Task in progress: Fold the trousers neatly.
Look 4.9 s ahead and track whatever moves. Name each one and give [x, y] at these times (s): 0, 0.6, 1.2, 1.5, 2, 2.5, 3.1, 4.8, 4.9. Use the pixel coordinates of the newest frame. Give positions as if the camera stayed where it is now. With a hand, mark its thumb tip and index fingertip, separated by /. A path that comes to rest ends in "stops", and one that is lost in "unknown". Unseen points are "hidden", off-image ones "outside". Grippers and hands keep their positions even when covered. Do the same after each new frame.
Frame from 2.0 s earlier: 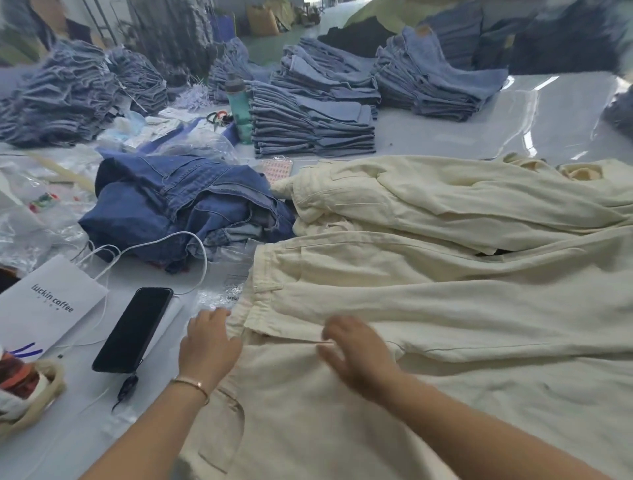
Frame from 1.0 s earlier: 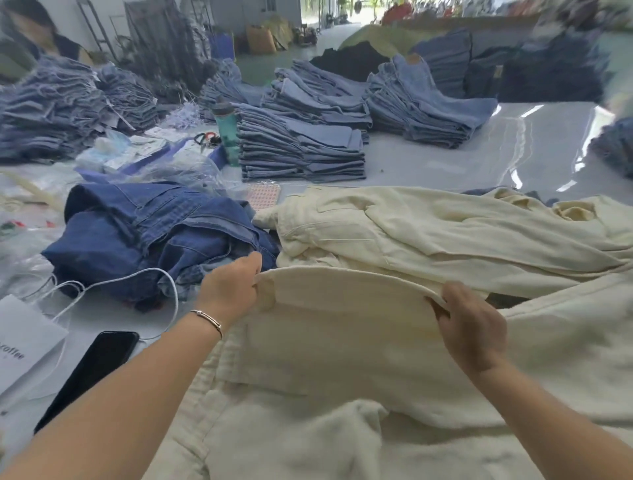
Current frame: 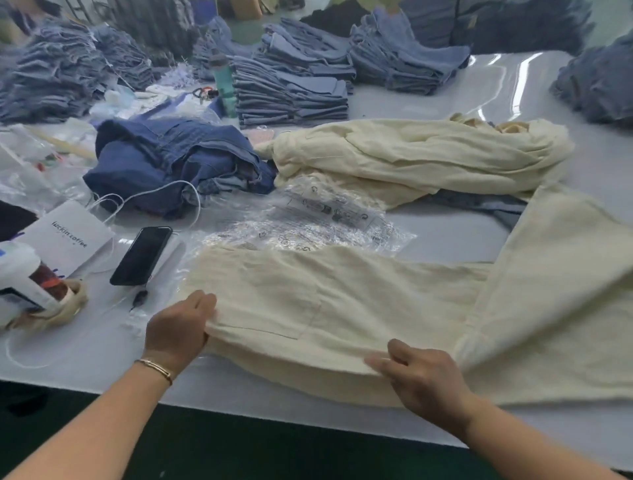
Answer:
cream trousers: [425, 317] [425, 330] [474, 331] [540, 317] [577, 279] outside [557, 307] [422, 304] [429, 306]
left hand: [192, 316]/[202, 315] [208, 335]/[218, 329] [440, 257]/[449, 261] [554, 233]/[536, 240] [613, 148]/[620, 147] outside [604, 321]/[555, 285] [289, 229]/[284, 221] [323, 234]/[314, 211]
right hand: [392, 368]/[369, 360] [366, 399]/[353, 373] outside outside outside outside outside [632, 319]/outside [628, 331]/outside

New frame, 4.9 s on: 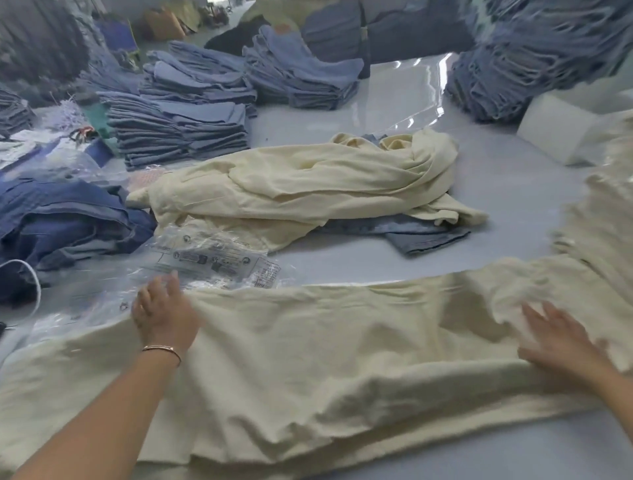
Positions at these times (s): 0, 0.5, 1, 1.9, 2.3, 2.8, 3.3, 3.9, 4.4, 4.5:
cream trousers: [316, 366] [348, 364] [344, 355] [364, 344] [402, 325] [495, 338] [516, 325] [532, 329] [537, 336] [548, 332]
left hand: [184, 305]/[172, 279] [291, 332]/[274, 308] [425, 404]/[413, 356] [473, 363]/[459, 367] [545, 294]/[540, 259] [549, 274]/[528, 249] [558, 253]/[565, 258] [556, 250]/[582, 259] [558, 252]/[553, 257] [565, 256]/[560, 260]
right hand: [516, 351]/[524, 306] [553, 347]/[539, 304] [507, 321]/[514, 286] [554, 312]/[561, 286] [626, 342]/[606, 320] [603, 324]/[600, 315] outside/[615, 302] [624, 321]/[615, 317] outside outside

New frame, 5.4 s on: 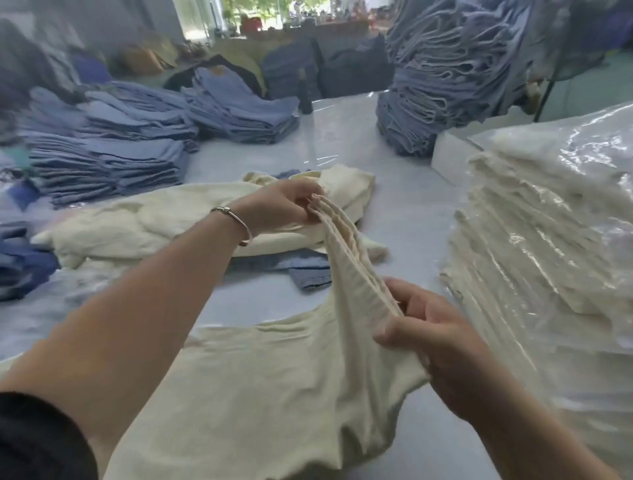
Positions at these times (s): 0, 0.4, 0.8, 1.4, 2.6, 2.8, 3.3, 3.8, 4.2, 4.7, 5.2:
cream trousers: [277, 386] [41, 469] [61, 440] outside [188, 423] [122, 423] [82, 438] [77, 441] [53, 444] outside [159, 423]
left hand: [313, 223]/[323, 214] [12, 305]/[7, 292] outside outside/[23, 371] [257, 293]/[271, 299] [111, 349]/[121, 343] [55, 406]/[35, 419] outside outside outside [90, 355]/[87, 336]
right hand: [380, 344]/[346, 302] outside outside outside/[30, 384] [274, 404]/[285, 336] outside/[149, 415] [70, 450]/[96, 406] [64, 463]/[108, 427] [25, 449]/[68, 432] [47, 362]/[75, 353] [249, 380]/[243, 343]

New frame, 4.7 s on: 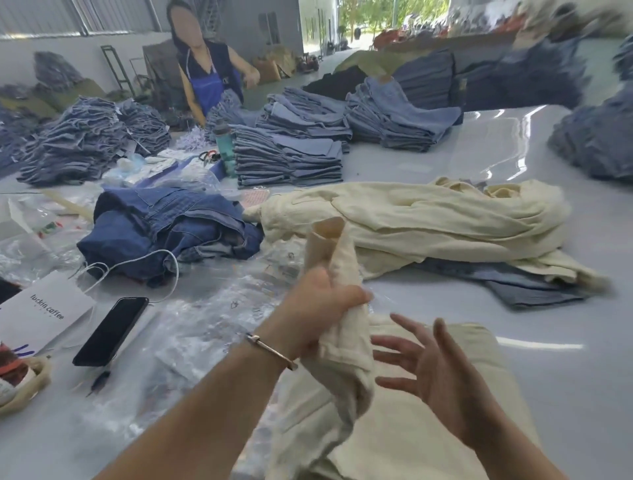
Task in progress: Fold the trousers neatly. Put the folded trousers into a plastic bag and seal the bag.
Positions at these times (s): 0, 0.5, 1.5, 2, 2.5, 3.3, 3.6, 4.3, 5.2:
cream trousers: [381, 406] [448, 402] [454, 409] [523, 406] [506, 406] [539, 441] [533, 448] [493, 399] [546, 392]
clear plastic bag: [223, 332] [223, 332] [223, 332] [223, 332] [223, 332] [223, 332] [223, 332] [270, 328] [275, 334]
left hand: [369, 293]/[360, 289] [357, 320]/[345, 303] [375, 383]/[329, 369] [417, 374]/[369, 339] [432, 403]/[424, 367] [440, 434]/[426, 384] [408, 422]/[401, 396] [294, 421]/[279, 407] [388, 377]/[370, 348]
right hand: [424, 320]/[388, 316] [528, 388]/[520, 348] [450, 405]/[445, 364] [539, 389]/[531, 377] [473, 355]/[471, 315] outside/[467, 418] outside/[483, 443] [472, 404]/[457, 385] [517, 397]/[512, 376]

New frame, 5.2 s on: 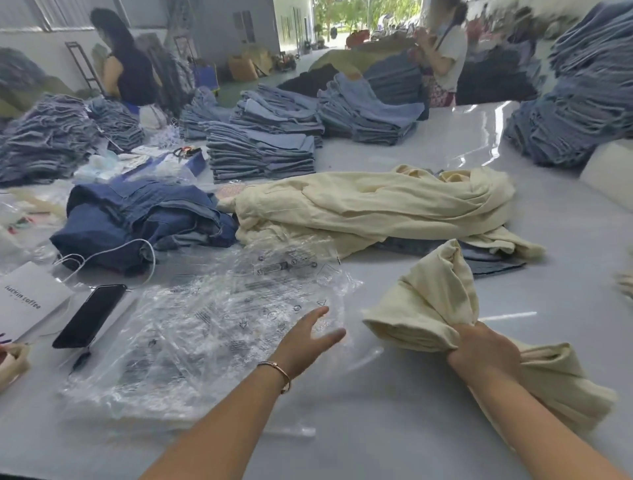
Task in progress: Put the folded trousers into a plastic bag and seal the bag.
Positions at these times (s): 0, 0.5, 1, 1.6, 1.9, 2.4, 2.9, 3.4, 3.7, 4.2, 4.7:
cream trousers: [475, 336] [495, 341] [501, 337] [502, 339] [503, 338] [498, 338] [503, 340] [543, 340] stops
clear plastic bag: [252, 317] [273, 324] [275, 311] [276, 310] [278, 313] [273, 317] [304, 317] [314, 323] [327, 326] [326, 333] [329, 325]
left hand: [343, 333]/[331, 313] [319, 391]/[314, 389] [316, 359]/[311, 364] [314, 358]/[310, 368] [317, 367]/[310, 370] [357, 290]/[358, 308] [403, 293]/[399, 297] [425, 301]/[407, 303] [429, 330]/[420, 328] [402, 331]/[412, 334] [403, 352]/[394, 365]
right hand: [454, 344]/[452, 329] [473, 346]/[470, 328] [475, 349]/[472, 334] [473, 349]/[471, 334] [473, 348]/[471, 334] [477, 359]/[470, 343] [486, 397]/[483, 367] [406, 352]/[440, 360] [415, 346]/[417, 367] [400, 351]/[414, 364] [402, 323]/[415, 347]

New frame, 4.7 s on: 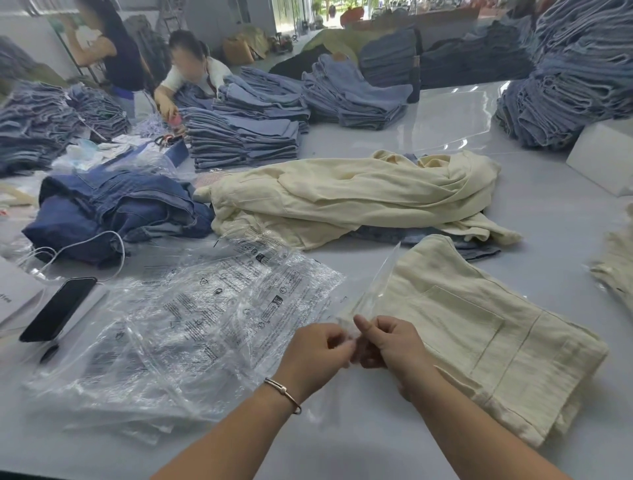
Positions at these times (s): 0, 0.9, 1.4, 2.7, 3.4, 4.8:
cream trousers: [485, 336] [461, 330] [470, 316] [282, 307] [326, 344] hidden
clear plastic bag: [282, 317] [301, 280] [298, 290] [185, 304] [228, 300] [341, 267]
left hand: [353, 344]/[343, 357] [367, 317]/[362, 302] [371, 322]/[365, 291] [231, 298]/[231, 309] [295, 286]/[302, 279] [408, 332]/[420, 315]
right hand: [352, 315]/[364, 339] [464, 316]/[490, 287] [421, 331]/[415, 281] [301, 336]/[292, 308] [318, 350]/[306, 331] unknown

